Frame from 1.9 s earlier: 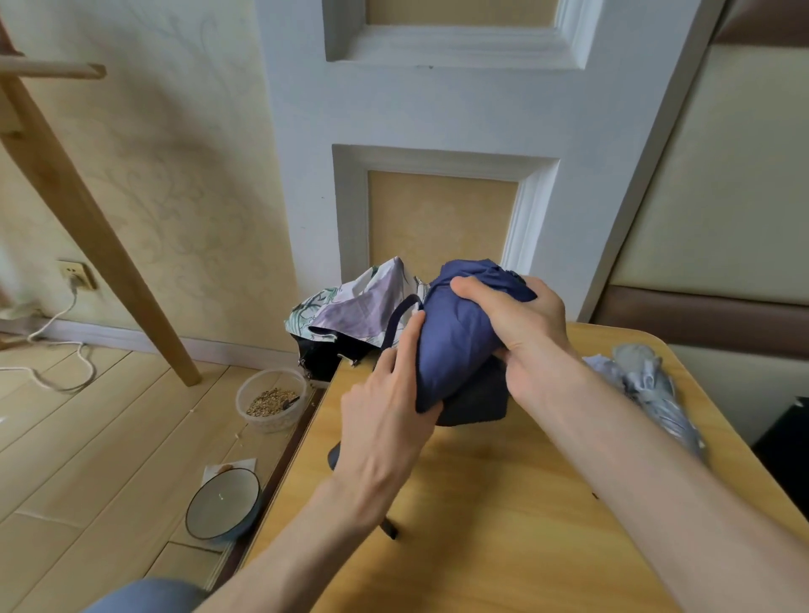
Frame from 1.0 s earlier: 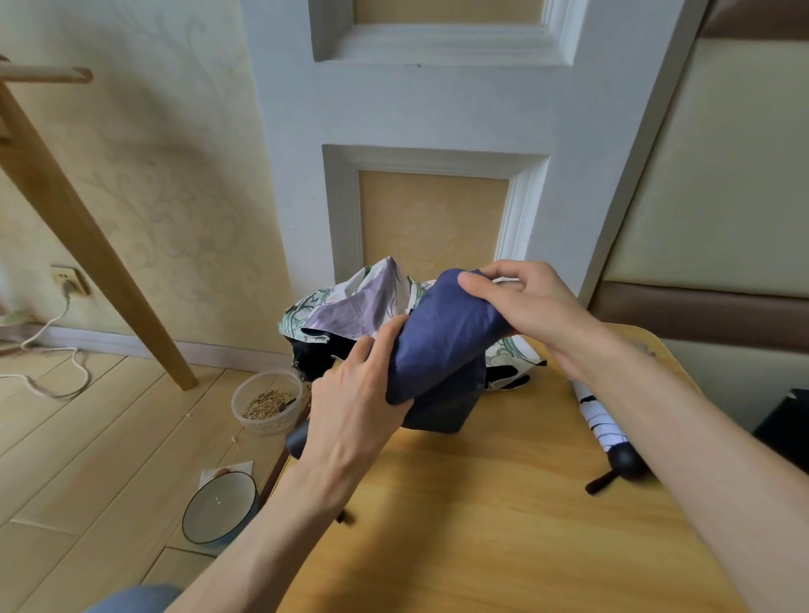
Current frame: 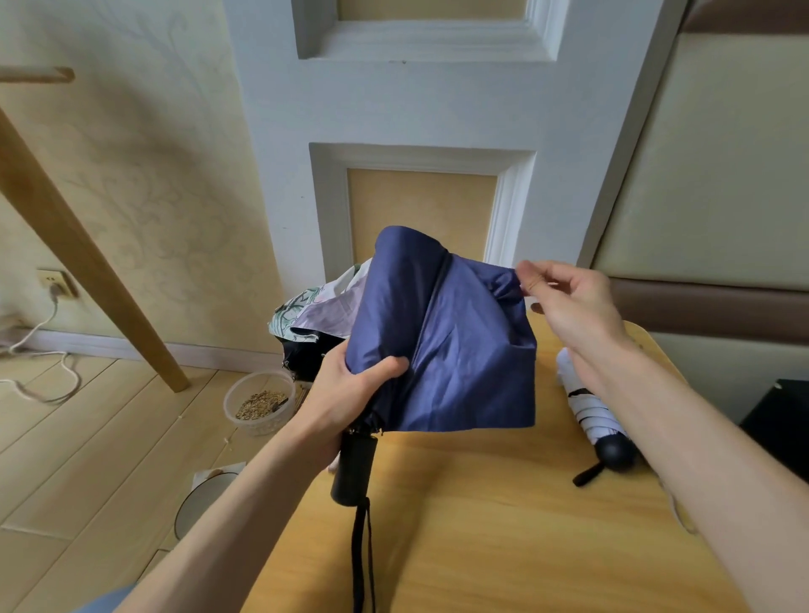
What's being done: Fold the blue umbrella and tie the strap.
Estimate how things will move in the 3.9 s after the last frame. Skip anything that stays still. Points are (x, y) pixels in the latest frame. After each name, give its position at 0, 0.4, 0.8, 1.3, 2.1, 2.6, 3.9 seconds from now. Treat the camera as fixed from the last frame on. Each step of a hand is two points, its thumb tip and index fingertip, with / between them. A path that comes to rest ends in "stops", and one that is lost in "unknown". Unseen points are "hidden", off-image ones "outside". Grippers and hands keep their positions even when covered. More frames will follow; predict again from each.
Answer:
blue folding umbrella: (386, 335) (376, 330) (376, 330) (372, 331) (367, 324) (364, 322) (358, 329)
left hand: (408, 366)/(396, 349) (391, 367)/(378, 347) (392, 367)/(383, 344) (382, 365)/(372, 347) (380, 359)/(364, 343) (372, 360)/(362, 340) (381, 352)/(368, 338)
right hand: (522, 261)/(515, 272) (479, 304)/(470, 283) (480, 315)/(472, 299) (507, 274)/(502, 278) (491, 267)/(497, 279) (499, 267)/(508, 304) (503, 280)/(501, 268)

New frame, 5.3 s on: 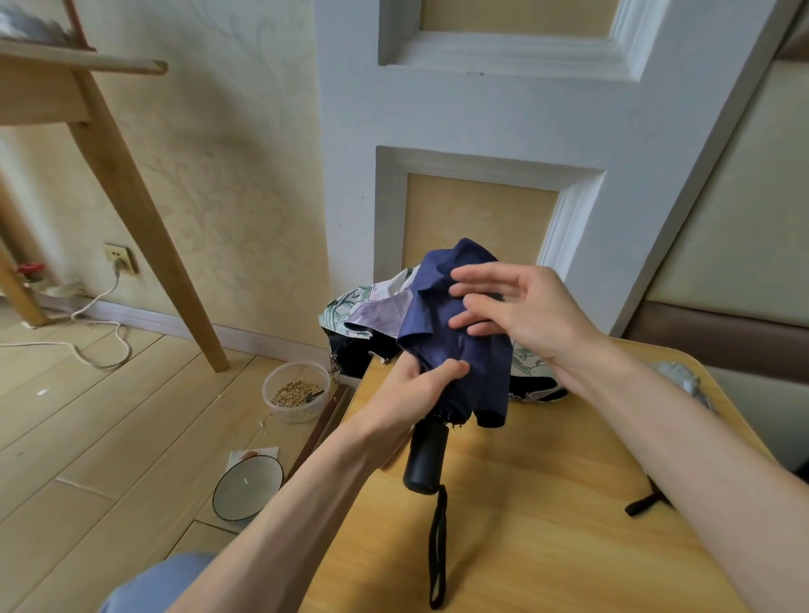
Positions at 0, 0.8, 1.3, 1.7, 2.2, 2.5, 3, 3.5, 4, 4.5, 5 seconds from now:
blue folding umbrella: (451, 341) (451, 335) (476, 369) (483, 382) (490, 377) (491, 378) (459, 348) (499, 370) (477, 361) (468, 360) (475, 368)
left hand: (466, 367)/(467, 351) (417, 309)/(440, 329) (457, 323)/(467, 331) (448, 347)/(466, 370) (450, 344)/(480, 330) (504, 431)/(484, 378) (481, 387)/(458, 377) (495, 420)/(489, 433) (492, 397)/(483, 399) (485, 385)/(482, 398) (493, 388)/(493, 391)
right hand: (472, 300)/(455, 275) (506, 281)/(520, 274) (504, 295)/(517, 308) (531, 277)/(525, 313) (523, 293)/(525, 310) (508, 290)/(529, 323) (559, 339)/(561, 311) (624, 397)/(624, 367) (582, 441)/(578, 361) (582, 428)/(580, 376) (641, 379)/(646, 391)

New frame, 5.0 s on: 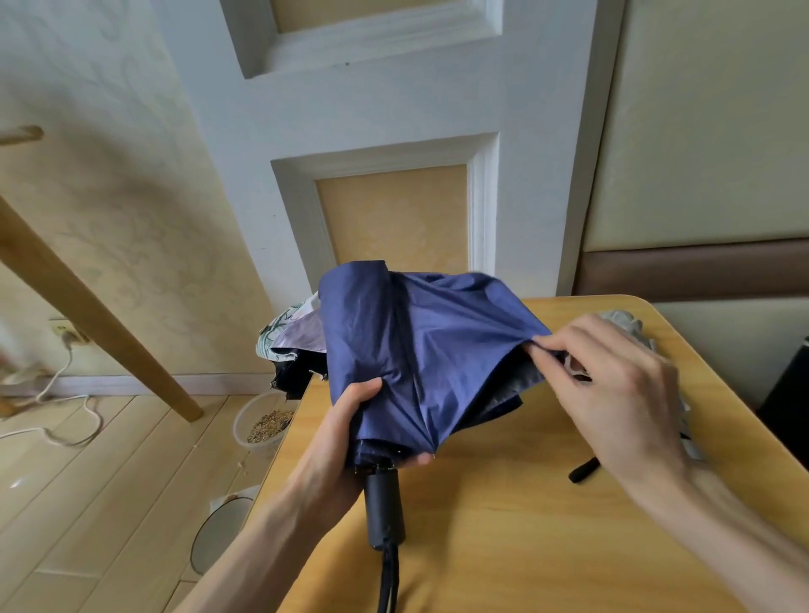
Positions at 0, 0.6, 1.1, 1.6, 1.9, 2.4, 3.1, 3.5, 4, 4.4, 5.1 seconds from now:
blue folding umbrella: (375, 369) (382, 369) (368, 364) (395, 371) (404, 375) (397, 380) (410, 390) (407, 388) (402, 381) (396, 379) (383, 370)
left hand: (393, 387)/(408, 387) (400, 388)/(398, 385) (397, 399)/(390, 386) (421, 421)/(395, 372) (423, 436)/(402, 381) (416, 437)/(393, 388) (420, 439)/(399, 395) (428, 442)/(405, 395) (411, 435)/(398, 385) (418, 432)/(394, 384) (401, 415)/(385, 381)
right hand: (544, 342)/(551, 353) (568, 365)/(547, 355) (524, 386)/(499, 345) (519, 346)/(494, 318) (518, 364)/(497, 337) (525, 355)/(531, 355) (536, 366)/(553, 373) (537, 370)/(538, 388) (546, 365)/(547, 365) (538, 340)/(530, 328) (567, 322)/(549, 330)

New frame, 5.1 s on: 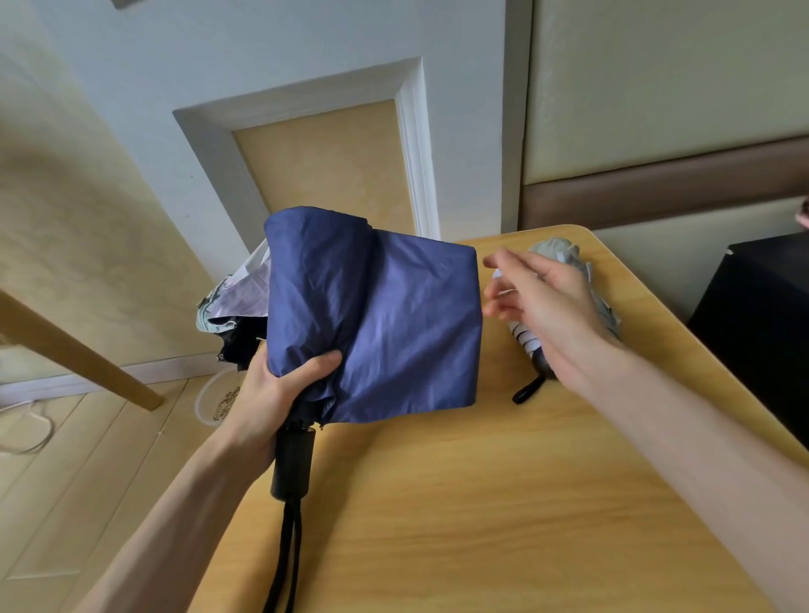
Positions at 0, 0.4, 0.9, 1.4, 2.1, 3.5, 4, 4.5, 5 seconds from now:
blue folding umbrella: (319, 322) (326, 324) (352, 338) (326, 323) (336, 329) (327, 321) (344, 325) (348, 315) (312, 324)
left hand: (340, 364)/(326, 335) (364, 367)/(334, 342) (396, 440)/(375, 332) (334, 366)/(339, 367) (347, 331)/(351, 357) (342, 335)/(337, 343) (297, 317)/(330, 346) (378, 360)/(324, 268) (339, 349)/(292, 261)
right hand: (497, 249)/(482, 261) (451, 285)/(444, 296) (358, 271)/(355, 285) (366, 218)/(361, 206) (339, 221)/(350, 216) (310, 219)/(320, 191) (338, 236)/(345, 237) (357, 216)/(369, 222) (289, 210)/(338, 250)

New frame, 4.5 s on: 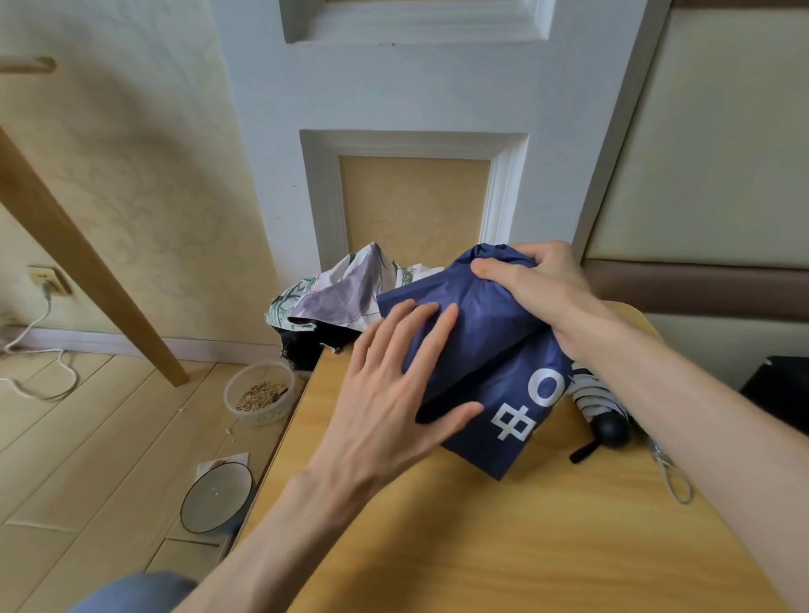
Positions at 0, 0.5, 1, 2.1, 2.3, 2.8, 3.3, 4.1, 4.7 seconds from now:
blue folding umbrella: (450, 348) (417, 348) (426, 352) (404, 336) (373, 333) (380, 330) (380, 332) (367, 329) (367, 336)
left hand: (477, 395)/(445, 303) (429, 375)/(416, 291) (427, 395)/(403, 322) (425, 371)/(391, 323) (402, 350)/(373, 326) (404, 356)/(382, 326) (412, 354)/(382, 328) (392, 342)/(370, 326) (404, 323)/(373, 318)
right hand: (472, 264)/(479, 270) (428, 249)/(452, 289) (460, 246)/(482, 303) (461, 244)/(449, 247) (475, 298)/(476, 273) (505, 276)/(503, 283) (516, 288)/(516, 274) (494, 271)/(492, 273) (471, 236)/(441, 276)

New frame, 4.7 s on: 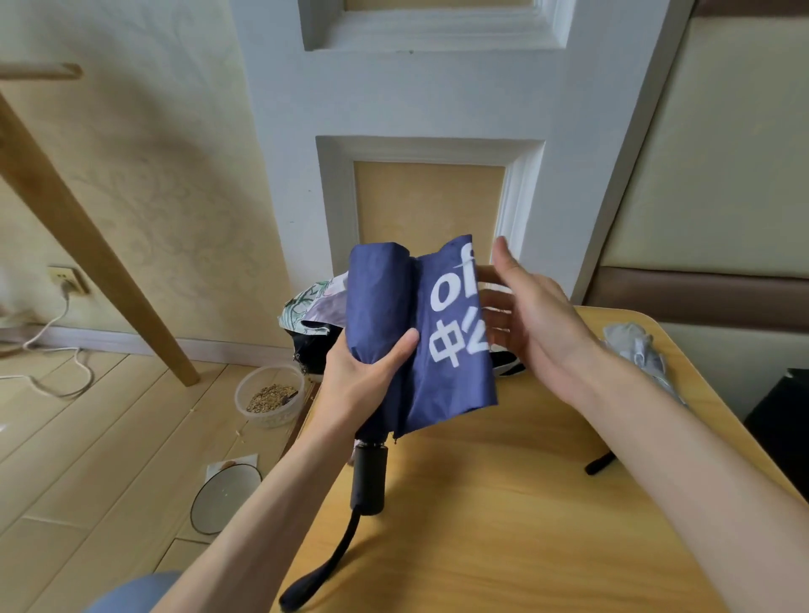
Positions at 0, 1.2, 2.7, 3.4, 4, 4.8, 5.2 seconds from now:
blue folding umbrella: (382, 341) (366, 320) (414, 373) (402, 376) (411, 387) (415, 388) (442, 385)
left hand: (420, 329)/(387, 323) (372, 303)/(359, 292) (429, 343)/(394, 322) (411, 341)/(402, 333) (418, 348)/(428, 349) (431, 351)/(436, 355) (481, 381)/(465, 373)
right hand: (490, 243)/(457, 283) (428, 402)/(432, 382) (488, 464)/(484, 441) (484, 450)/(494, 435) (485, 454)/(487, 472) (488, 444)/(482, 498) (504, 401)/(488, 376)

